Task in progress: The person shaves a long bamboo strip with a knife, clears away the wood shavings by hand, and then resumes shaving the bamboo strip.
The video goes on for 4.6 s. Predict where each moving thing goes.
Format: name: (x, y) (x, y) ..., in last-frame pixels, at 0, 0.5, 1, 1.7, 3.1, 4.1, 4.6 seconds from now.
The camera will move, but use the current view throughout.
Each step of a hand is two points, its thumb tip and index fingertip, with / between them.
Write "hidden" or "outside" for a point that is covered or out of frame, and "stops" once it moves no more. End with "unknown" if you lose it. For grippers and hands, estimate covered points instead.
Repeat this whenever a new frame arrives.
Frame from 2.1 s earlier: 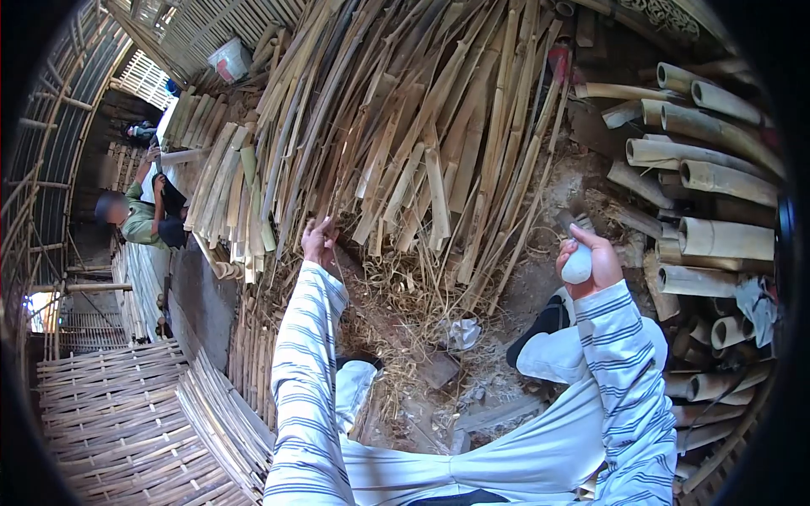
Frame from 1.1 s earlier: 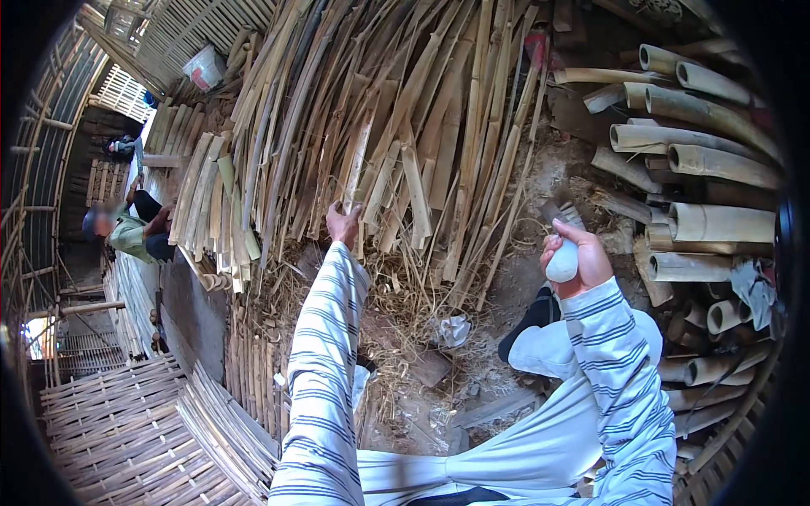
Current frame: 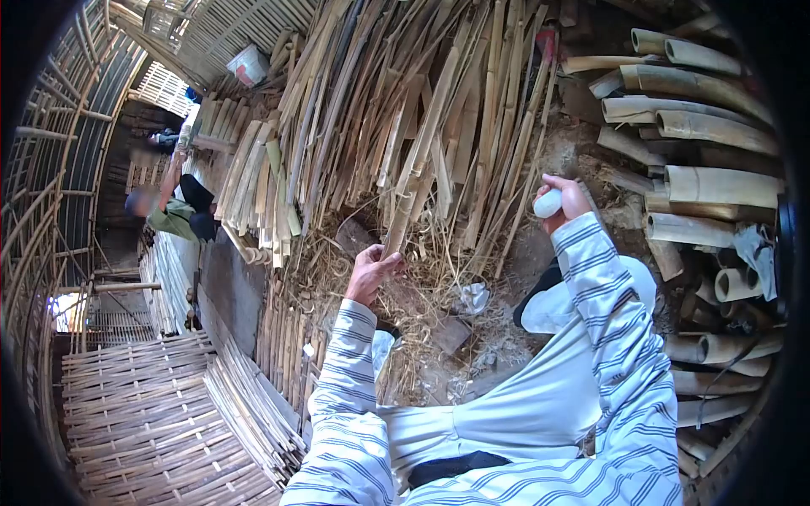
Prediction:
long knife with pale handle: (548, 202) (553, 203) (544, 210) (561, 182) (643, 185) (630, 153) (667, 182)
long bamboo strip: (424, 145) (367, 167) (347, 188) (523, 209) (573, 181) (532, 152) (564, 143)
left hand: (396, 254)/(394, 253) (308, 287)/(310, 278) (286, 340)/(280, 327) (433, 344)/(426, 321) (410, 315)/(409, 313) (444, 279)/(429, 253) (436, 279)/(421, 254)
right hand: (546, 174)/(548, 185) (552, 176)/(553, 183) (538, 182)/(540, 189) (555, 164)/(546, 167) (648, 152)/(637, 145) (628, 114)/(618, 109) (678, 142)/(669, 133)

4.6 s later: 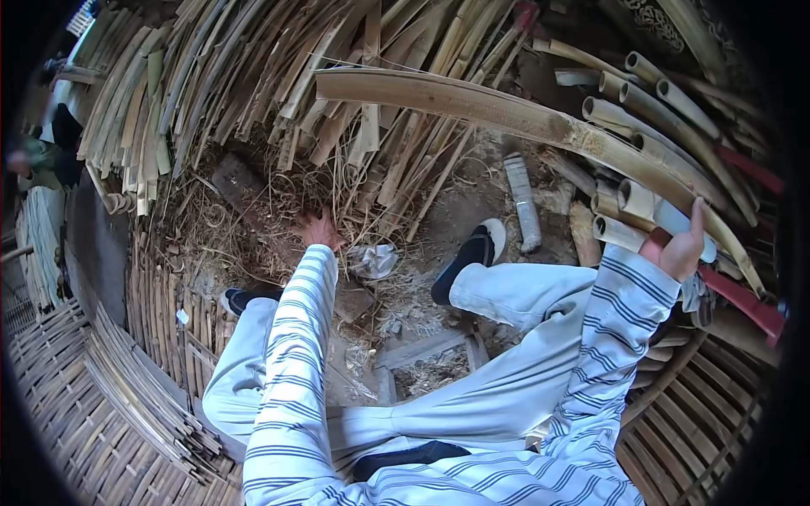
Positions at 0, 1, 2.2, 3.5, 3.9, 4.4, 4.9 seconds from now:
long knife with pale handle: (675, 223) (675, 208) (671, 213) (676, 231) (646, 265) (639, 191) (627, 154)
long bamboo strip: (576, 134) (524, 95) (521, 89) (522, 182) (456, 228) (481, 148) (446, 132)
clump of bamboo shavings: (323, 213) (310, 224) (367, 218) (357, 246) stops
left hand: (340, 240)/(324, 208) (320, 238)/(312, 223) (404, 216)/(364, 210) (355, 300)/(351, 287) (267, 343)/(267, 340) (318, 296)/(296, 282) (310, 278)/(305, 276)
right hand: (702, 202)/(691, 185) (697, 193)/(685, 176) (698, 191)/(682, 181) (662, 189)/(667, 172) (612, 230)/(610, 208) (593, 175)/(598, 141) (618, 150)/(616, 111)

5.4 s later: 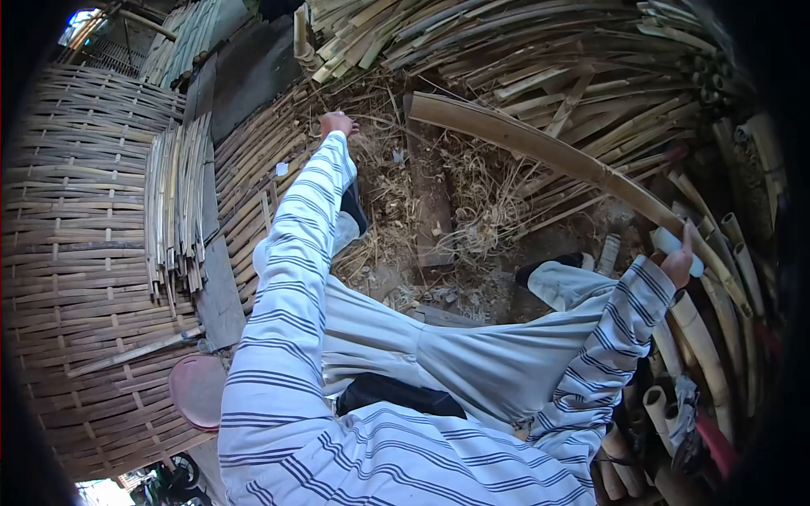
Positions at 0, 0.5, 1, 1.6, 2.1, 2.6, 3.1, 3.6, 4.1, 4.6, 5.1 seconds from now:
long knife with pale handle: (683, 257) (688, 253) (685, 241) (658, 194) (637, 209) (579, 194) (569, 205) (572, 168) (512, 130) (403, 184) (351, 157)
long bamboo strip: (595, 173) (603, 168) (593, 162) (558, 151) (534, 164) (465, 139) (305, 159) (245, 144) (253, 94) (253, 67) (252, 88)
left hand: (341, 110)/(345, 112) (272, 46)/(280, 46) (322, 75)/(322, 81) (409, 198)/(408, 169) (297, 160)/(318, 134) (200, 177)/(219, 195) unknown
right hand: (681, 237)/(681, 225) (680, 236)/(685, 220) (684, 215)/(679, 204) (628, 166)/(633, 163) (611, 169)/(603, 176) (555, 166)/(546, 171) (543, 184)/(535, 192) (546, 184)/(545, 190) (515, 195)/(525, 186) (426, 227)/(429, 239) (378, 217)/(390, 229)

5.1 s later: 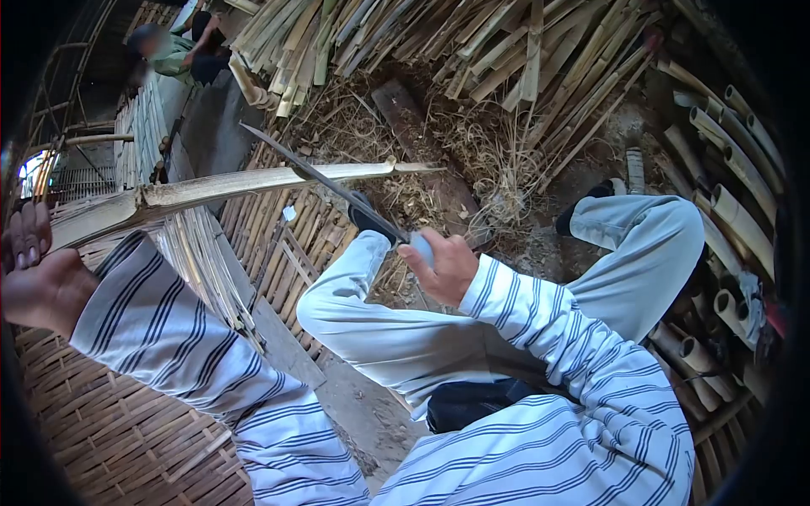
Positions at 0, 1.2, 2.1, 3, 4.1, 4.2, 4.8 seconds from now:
long knife with pale handle: (348, 197) (408, 195) (345, 209) (412, 201) (381, 198) (351, 200) (412, 199)
long bamboo strip: (209, 188) (237, 186) (246, 184) (279, 174) (260, 189) stops
right hand: (403, 250)/(420, 251) (430, 244)/(438, 244) (401, 269)/(404, 263) (432, 242)/(433, 246) (410, 253)/(422, 254) (388, 278)/(405, 261) (434, 240)/(441, 248)

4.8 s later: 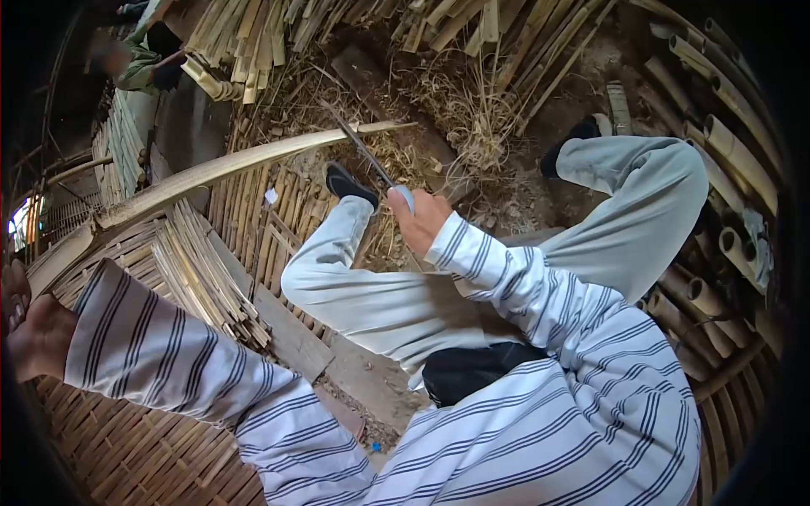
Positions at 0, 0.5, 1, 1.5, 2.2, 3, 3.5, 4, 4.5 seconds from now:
long knife with pale handle: (368, 157) (357, 148) (398, 165) (381, 130) (419, 109) (352, 177) (305, 146) stops
long bamboo strip: (196, 176) (185, 176) (187, 181) (184, 172) (154, 153) (193, 175) (199, 172) (206, 175) (218, 185)
right hand: (396, 197)/(408, 204) (388, 197)/(409, 200) (408, 192)/(422, 195) (413, 174)/(428, 193) (435, 152)/(446, 173) (385, 201)/(393, 200) (373, 198)/(384, 196) (366, 183)/(378, 189) (357, 191)/(373, 188)

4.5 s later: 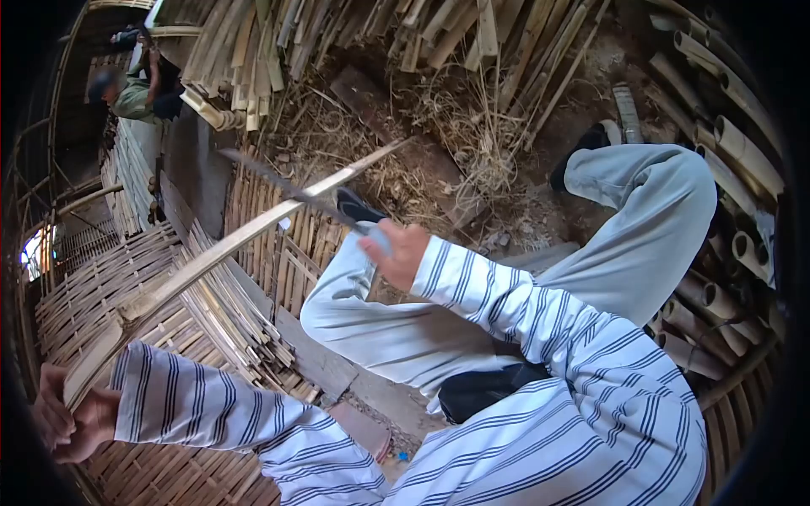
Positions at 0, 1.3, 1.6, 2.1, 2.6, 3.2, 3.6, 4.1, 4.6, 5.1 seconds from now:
long knife with pale handle: (314, 202) (373, 191) (344, 193) (371, 176) (369, 188) (361, 181) (360, 179) (384, 177) (404, 173) (437, 169)
long bamboo strip: (228, 245) (230, 248) (229, 237) (226, 236) (220, 237) (220, 243) (218, 237) (215, 238) (214, 237) (204, 240)
right hand: (365, 246)/(381, 236) (401, 219)/(415, 220) (383, 225)/(397, 223) (399, 213)/(414, 210) (400, 220)/(413, 216) (402, 224)/(417, 222) (397, 223)/(410, 218) (411, 217)/(423, 215) (423, 213)/(439, 208) (447, 205)/(469, 204)

